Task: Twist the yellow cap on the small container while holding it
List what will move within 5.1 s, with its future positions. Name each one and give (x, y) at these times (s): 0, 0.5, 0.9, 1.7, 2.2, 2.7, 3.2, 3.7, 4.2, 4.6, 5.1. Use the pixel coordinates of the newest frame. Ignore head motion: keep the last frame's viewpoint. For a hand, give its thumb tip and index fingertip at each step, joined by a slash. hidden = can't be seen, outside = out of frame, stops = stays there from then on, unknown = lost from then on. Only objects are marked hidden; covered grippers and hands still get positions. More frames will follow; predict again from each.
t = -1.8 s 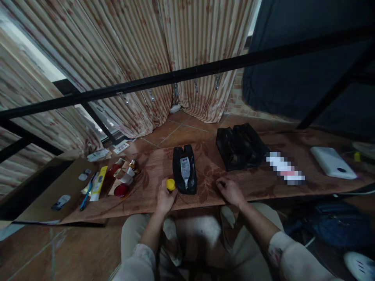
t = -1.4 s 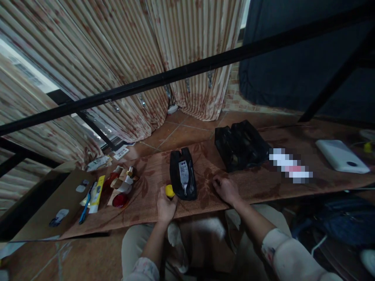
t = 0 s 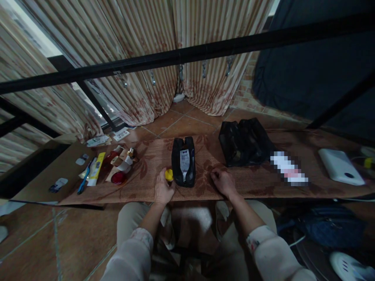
small white container with yellow cap: (169, 176) (166, 175) (165, 176) (165, 177) (165, 177) (164, 177) (158, 174) (159, 175) stops
left hand: (173, 181)/(168, 169) (170, 178)/(164, 171) (168, 178)/(164, 171) (166, 179)/(164, 173) (166, 178)/(164, 173) (165, 178)/(163, 172) (162, 175)/(158, 171) (163, 175)/(160, 172) (162, 174)/(161, 172) (165, 173)/(161, 172) (171, 177)/(161, 172)

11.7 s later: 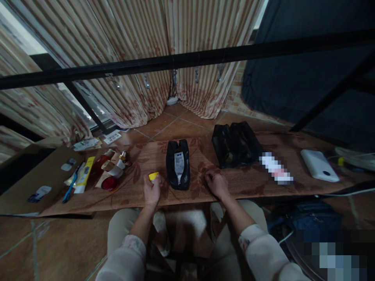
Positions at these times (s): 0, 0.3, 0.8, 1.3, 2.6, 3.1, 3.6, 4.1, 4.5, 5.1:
left hand: (159, 176)/(155, 175) (156, 176)/(155, 175) (155, 175)/(155, 176) (155, 175)/(155, 175) (160, 181)/(156, 175) (161, 183)/(154, 176) (162, 183)/(155, 177) (162, 180)/(155, 177) (162, 178)/(155, 177) (163, 184)/(158, 177)

